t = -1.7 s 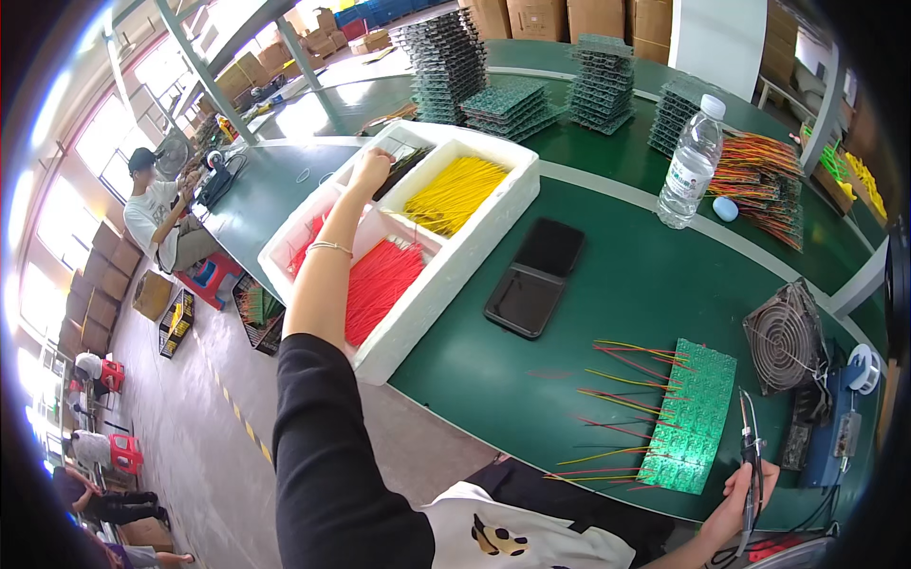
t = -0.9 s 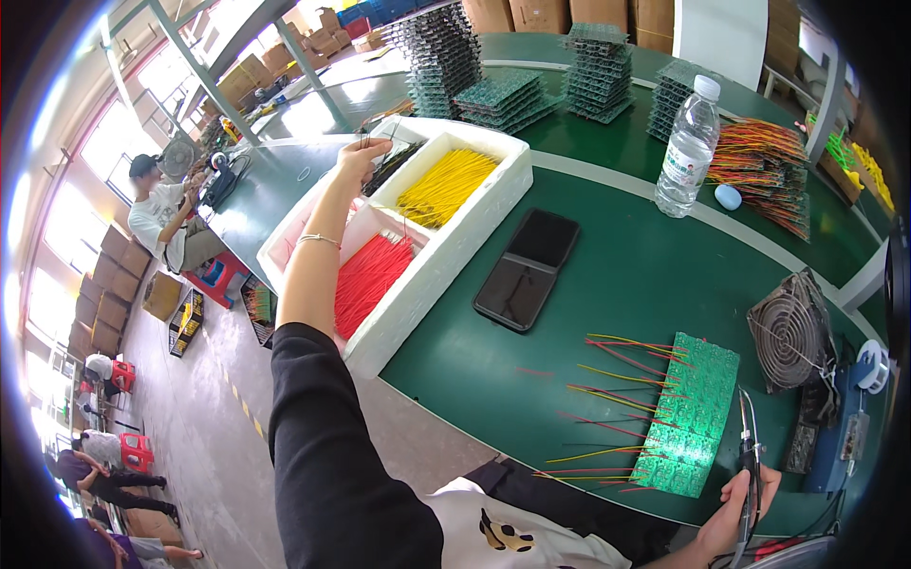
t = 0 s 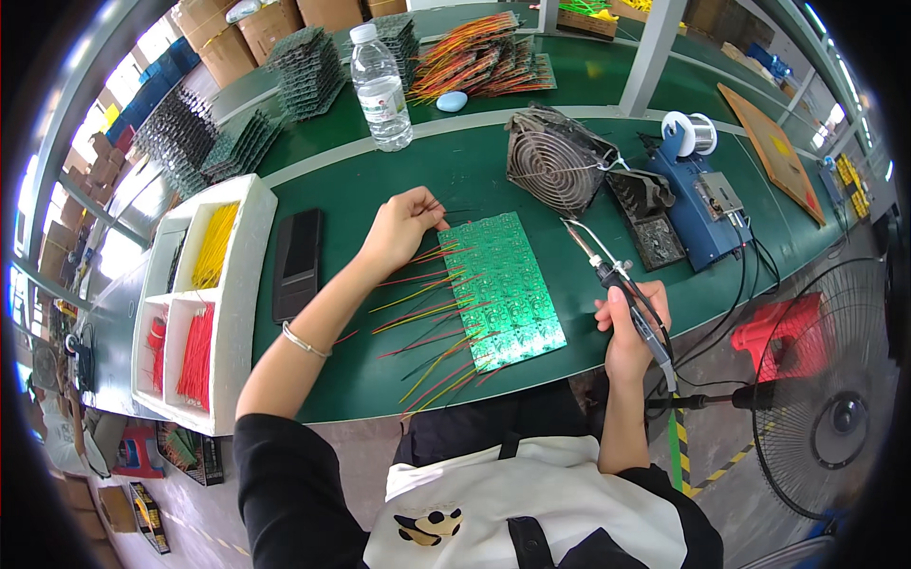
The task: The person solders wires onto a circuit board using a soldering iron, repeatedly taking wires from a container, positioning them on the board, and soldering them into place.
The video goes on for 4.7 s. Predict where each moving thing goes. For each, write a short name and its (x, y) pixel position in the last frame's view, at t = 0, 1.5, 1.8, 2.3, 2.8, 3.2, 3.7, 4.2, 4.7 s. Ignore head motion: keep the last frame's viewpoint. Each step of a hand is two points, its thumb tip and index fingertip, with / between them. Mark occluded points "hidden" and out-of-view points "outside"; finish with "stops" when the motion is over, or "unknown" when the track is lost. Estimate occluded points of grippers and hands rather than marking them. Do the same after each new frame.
soldering iron: (615, 282) (558, 290) (558, 289) (554, 290) (553, 290) (560, 286) (555, 291) stops
small bunch of black wires: (444, 213) (450, 272) stops
left hand: (437, 212)/(435, 217) (439, 273)/(443, 267) stops
right hand: (613, 289)/(626, 293) (565, 297)/(580, 298) (563, 295)/(579, 296) (559, 295)/(574, 297) (557, 296)/(574, 298) (566, 292)/(581, 294) (558, 297)/(575, 298) stops

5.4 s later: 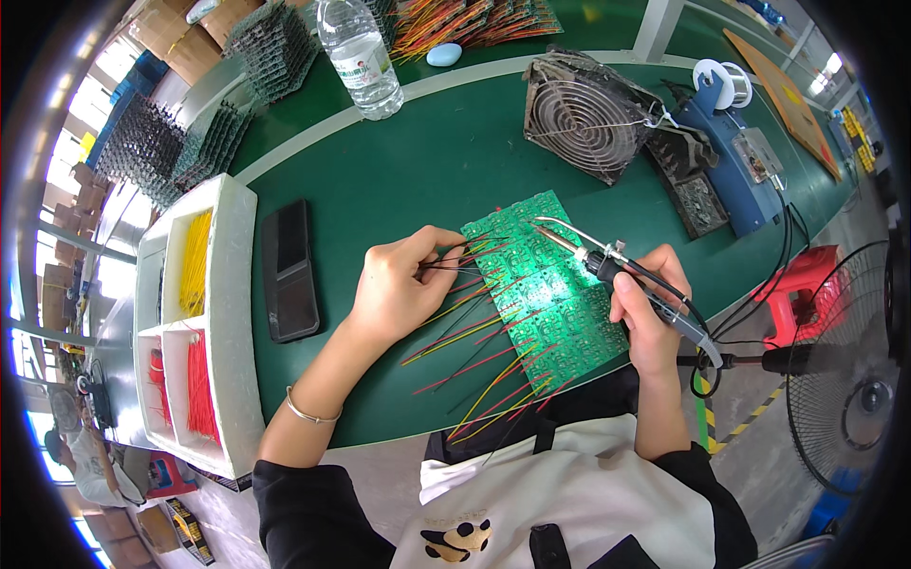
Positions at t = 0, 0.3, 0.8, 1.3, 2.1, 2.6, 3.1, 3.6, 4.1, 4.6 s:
soldering iron: (608, 269) (608, 270) (623, 270) (622, 260) (609, 299) (603, 300) (603, 304) (605, 301) (632, 297) (635, 284)
small bunch of black wires: (461, 252) (408, 270) (447, 263) (471, 274) (487, 277) (486, 277) (488, 278) (488, 280) (403, 269) (703, 560)
left hand: (454, 253)/(453, 245) (404, 268)/(404, 258) (440, 276)/(445, 273) (472, 277)/(472, 272) (479, 286)/(474, 278) (479, 283)/(480, 270) (475, 286)/(480, 271) (474, 289)/(478, 277) (427, 272)/(413, 277) outside
right hand: (617, 279)/(633, 279) (614, 278)/(630, 278) (621, 278)/(633, 279) (622, 269)/(638, 269) (623, 298)/(635, 305) (614, 301)/(630, 308) (612, 306)/(627, 310) (616, 305)/(631, 310) (638, 308)/(651, 309) (638, 298)/(653, 297)

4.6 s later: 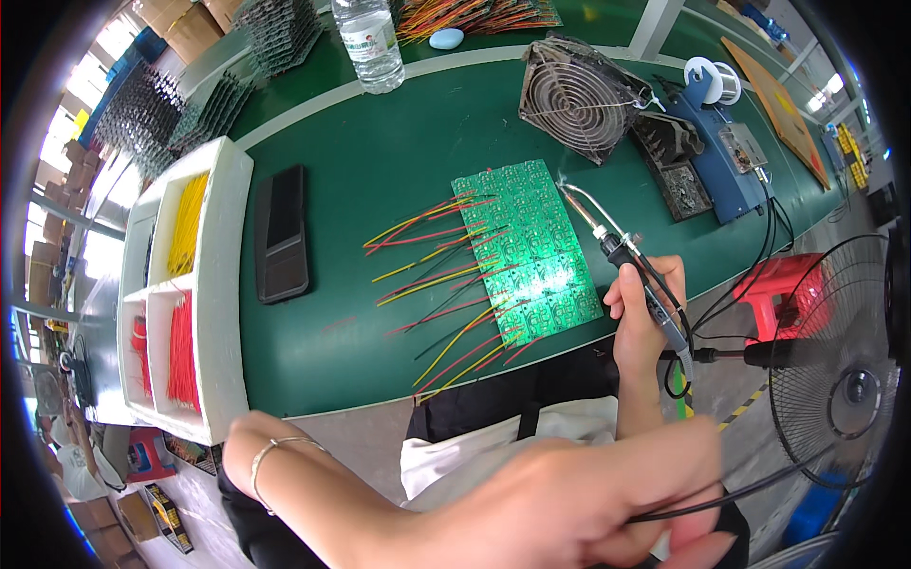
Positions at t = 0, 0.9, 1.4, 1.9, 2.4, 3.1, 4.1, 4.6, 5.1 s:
soldering iron: (622, 256) (631, 255) (639, 263) (616, 278) (621, 277) (645, 238) (644, 232) (627, 231) (598, 265)
small bunch of black wires: (719, 501) (756, 380) hidden hidden hidden (761, 401) (733, 385) (466, 219) (474, 232)
left hand: (686, 566)/(666, 560) (800, 438)/(783, 421) (798, 441)/(801, 405) unknown
right hand: (624, 268)/(639, 269) (629, 266)/(640, 269) (639, 271)/(652, 272) (602, 264)/(611, 264) (609, 268)/(619, 269) (649, 244)/(655, 251) (636, 235)/(642, 241) (629, 236)/(639, 244) (608, 269)/(622, 274)

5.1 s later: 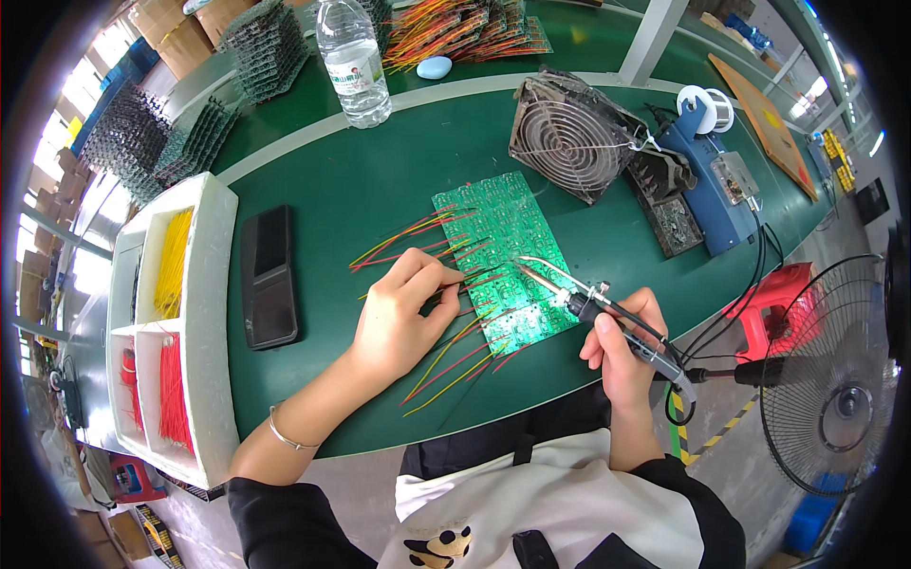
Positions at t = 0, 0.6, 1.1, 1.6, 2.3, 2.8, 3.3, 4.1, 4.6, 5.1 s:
soldering iron: (591, 310) (585, 314) (584, 316) (585, 316) (587, 321) (617, 306) (633, 297) (597, 330) (591, 332) (578, 332)
green circuit board with wires: (505, 263) (505, 263) (505, 263) (505, 263) (505, 263) (505, 263) (505, 263) (501, 241) stops
small bunch of black wires: (467, 279) (471, 280) (473, 280) (470, 280) (470, 280) (420, 251) (530, 356) (487, 289) stops
left hand: (450, 290)/(453, 281) (455, 294)/(459, 282) (454, 292)/(462, 280) (454, 292)/(461, 281) (454, 293)/(458, 284) (405, 263)/(407, 248) (492, 372)/(519, 347) (462, 307)/(482, 288) stops
right hand: (601, 314)/(615, 318) (593, 320)/(608, 324) (589, 322)/(606, 326) (593, 322)/(610, 326) (596, 324)/(612, 330) (624, 314)/(633, 317) (632, 309)/(643, 312) (596, 344)/(617, 337) (589, 348)/(611, 341) (581, 345)/(601, 344)

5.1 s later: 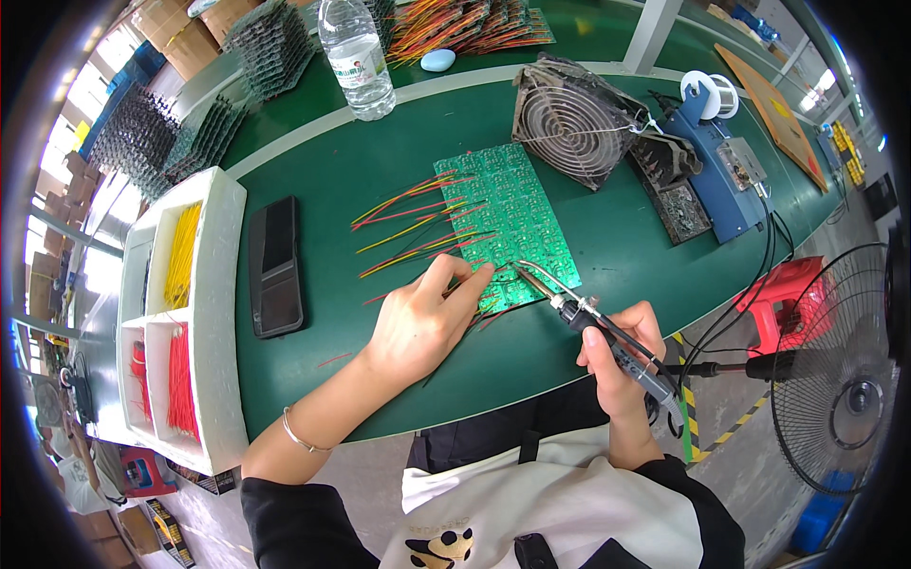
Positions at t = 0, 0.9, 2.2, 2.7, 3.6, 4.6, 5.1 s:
soldering iron: (584, 319) (588, 318) (589, 318) (622, 313) (628, 320) (605, 344) (609, 356)
small bunch of black wires: (490, 275) (493, 274) (490, 320) (486, 317) stops
left hand: (466, 297)/(488, 271) (472, 297)/(490, 270) (467, 354)/(481, 343) (467, 334)/(470, 330) (469, 328)/(464, 329) (464, 328)/(461, 331) (461, 327)/(460, 333)
right hand: (586, 332)/(606, 331) (590, 330)/(610, 330) (593, 331)/(614, 333) (632, 320)/(642, 321) (638, 329)/(649, 330) (608, 353)/(627, 351) (603, 364)/(623, 357)

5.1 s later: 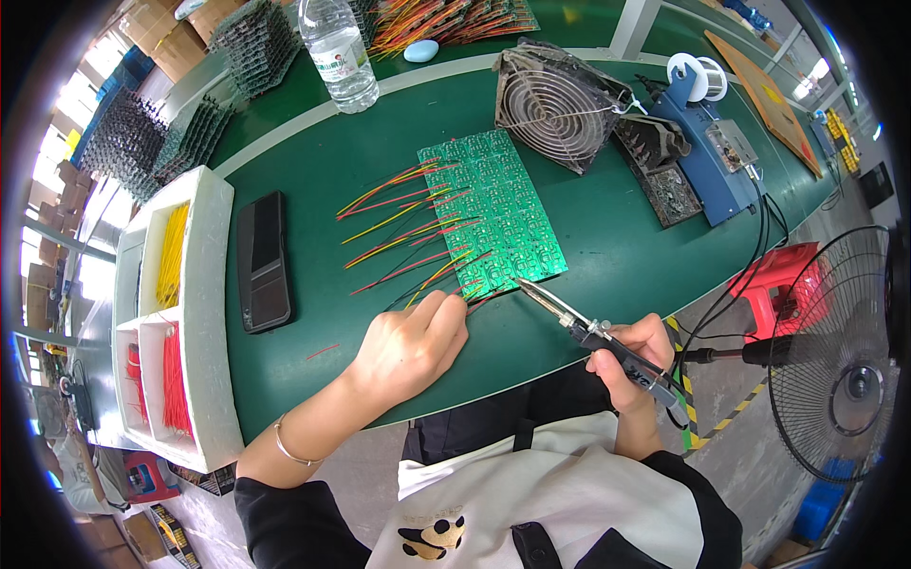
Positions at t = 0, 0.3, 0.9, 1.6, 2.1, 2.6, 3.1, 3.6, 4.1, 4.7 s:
soldering iron: (601, 343) (611, 331) (636, 230) (615, 224) (615, 224) (621, 220) (607, 230) (612, 223) (626, 236) (613, 224)
small bunch of yellow wires: hidden hidden hidden (188, 232) (179, 233) (167, 226) (188, 241) (172, 233) (184, 239) (128, 242)
left hand: (450, 316)/(449, 321) (450, 314)/(451, 319) (368, 316)/(354, 314) (198, 246)/(187, 244) (179, 236)/(180, 239) (172, 236)/(166, 233) (191, 242)/(188, 248) (173, 236)/(175, 233) (188, 247)/(181, 250) (133, 235)/(132, 239)
right hand: (595, 351)/(615, 343) (604, 342)/(626, 332) (631, 230)/(638, 237) (624, 224)/(628, 234) (627, 224)/(632, 236) (631, 221)/(636, 240) (611, 232)/(619, 239) (620, 226)/(627, 233) (620, 233)/(628, 239) (612, 233)/(627, 234)

